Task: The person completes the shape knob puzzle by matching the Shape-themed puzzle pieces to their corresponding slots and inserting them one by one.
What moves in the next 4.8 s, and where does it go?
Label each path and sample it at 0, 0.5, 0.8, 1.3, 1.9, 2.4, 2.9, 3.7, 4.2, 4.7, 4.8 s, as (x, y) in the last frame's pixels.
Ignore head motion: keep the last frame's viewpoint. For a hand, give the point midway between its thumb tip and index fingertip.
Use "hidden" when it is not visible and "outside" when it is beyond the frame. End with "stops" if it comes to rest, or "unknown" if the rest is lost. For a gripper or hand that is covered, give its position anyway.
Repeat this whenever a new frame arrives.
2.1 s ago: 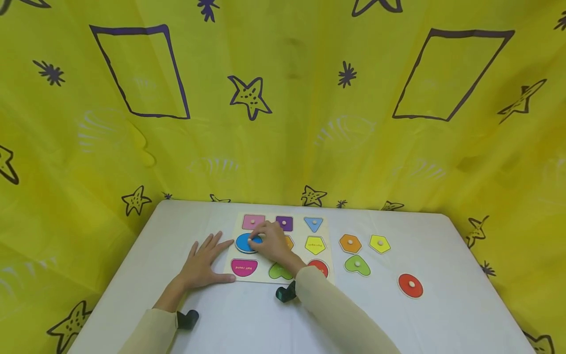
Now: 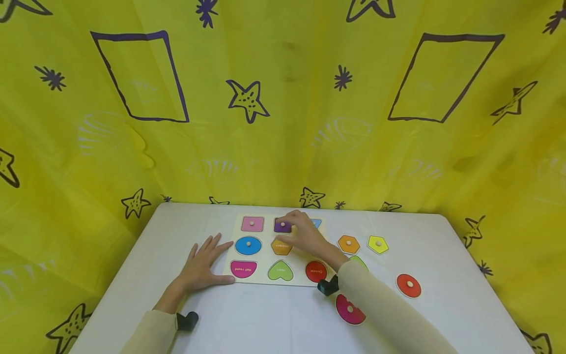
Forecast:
orange hexagon puzzle piece: (348, 244) (348, 244) (348, 244) (348, 244) (348, 244) (349, 244) (348, 243) (347, 235) (335, 230) (316, 229) (312, 229)
right hand: (281, 231) (316, 229) (337, 227) (353, 235) (352, 244) (353, 245) (353, 245) (351, 235) (339, 230) (320, 229) (315, 230)

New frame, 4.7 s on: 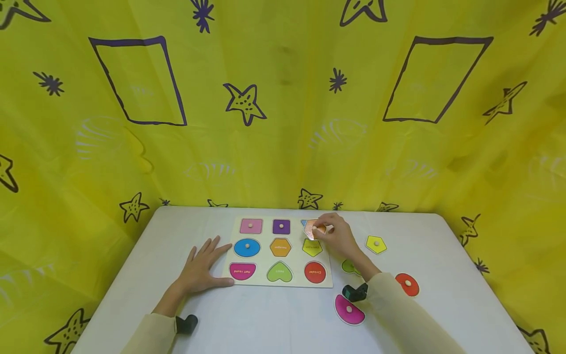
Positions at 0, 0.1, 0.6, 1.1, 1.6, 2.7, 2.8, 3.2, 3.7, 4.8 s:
orange hexagon puzzle piece: (314, 229) (310, 230) (292, 236) (283, 243) (281, 246) stops
right hand: (318, 230) (313, 231) (295, 235) (287, 244) (284, 247) (283, 247) (284, 248) (284, 245) (311, 234) (374, 234)

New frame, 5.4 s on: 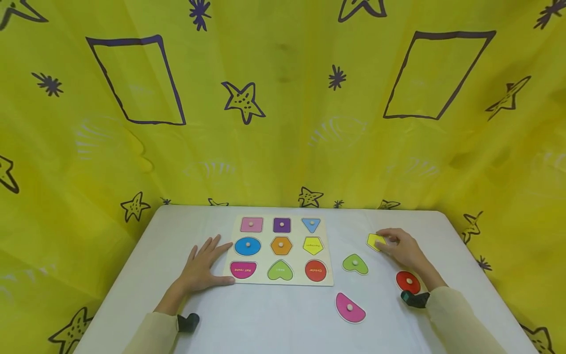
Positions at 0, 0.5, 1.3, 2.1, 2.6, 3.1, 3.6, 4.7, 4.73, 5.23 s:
yellow pentagon puzzle piece: (377, 241) (376, 241) (376, 241) (374, 237) (361, 230) (347, 226) (329, 230) (312, 244) stops
right hand: (381, 240) (382, 243) (382, 243) (380, 237) (367, 230) (353, 227) (334, 231) (318, 245) stops

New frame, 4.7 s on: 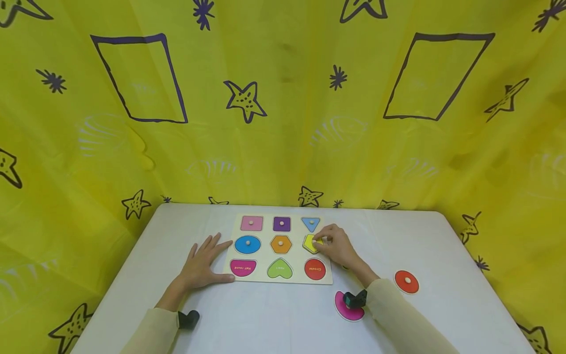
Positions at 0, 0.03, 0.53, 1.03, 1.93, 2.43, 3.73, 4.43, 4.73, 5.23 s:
magenta semicircle puzzle piece: (348, 308) (348, 308) (348, 308) (348, 308) (348, 308) (348, 308) (348, 308) (348, 306) (348, 306) (344, 292)
right hand: (318, 244) (318, 244) (317, 245) (316, 245) (327, 246) (336, 261) (349, 304) (351, 308) (351, 307) (348, 294)

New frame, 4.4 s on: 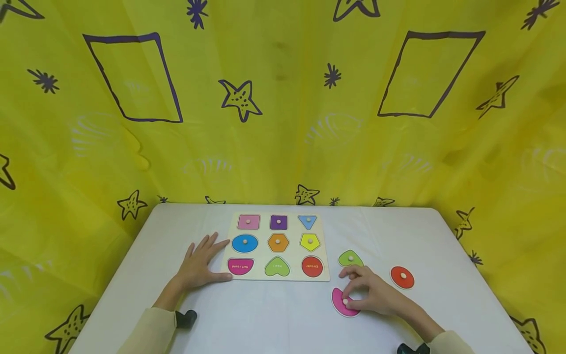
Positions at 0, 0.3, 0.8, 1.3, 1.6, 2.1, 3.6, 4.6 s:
magenta semicircle puzzle piece: (345, 303) (345, 302) (341, 289) (320, 264) (304, 252) (282, 244) (239, 263) (239, 266)
right hand: (348, 304) (348, 304) (345, 291) (326, 265) (309, 254) (287, 246) (242, 262) (243, 266)

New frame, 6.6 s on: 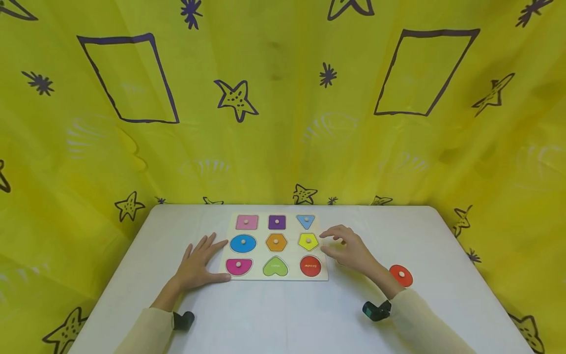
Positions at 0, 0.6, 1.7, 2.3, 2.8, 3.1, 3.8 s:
green heart puzzle piece: (348, 259) (348, 259) (349, 258) (349, 258) (346, 255) (337, 248) (312, 244)
right hand: (325, 244) (347, 248) (353, 259) (353, 260) (350, 256) (342, 250) (316, 246)

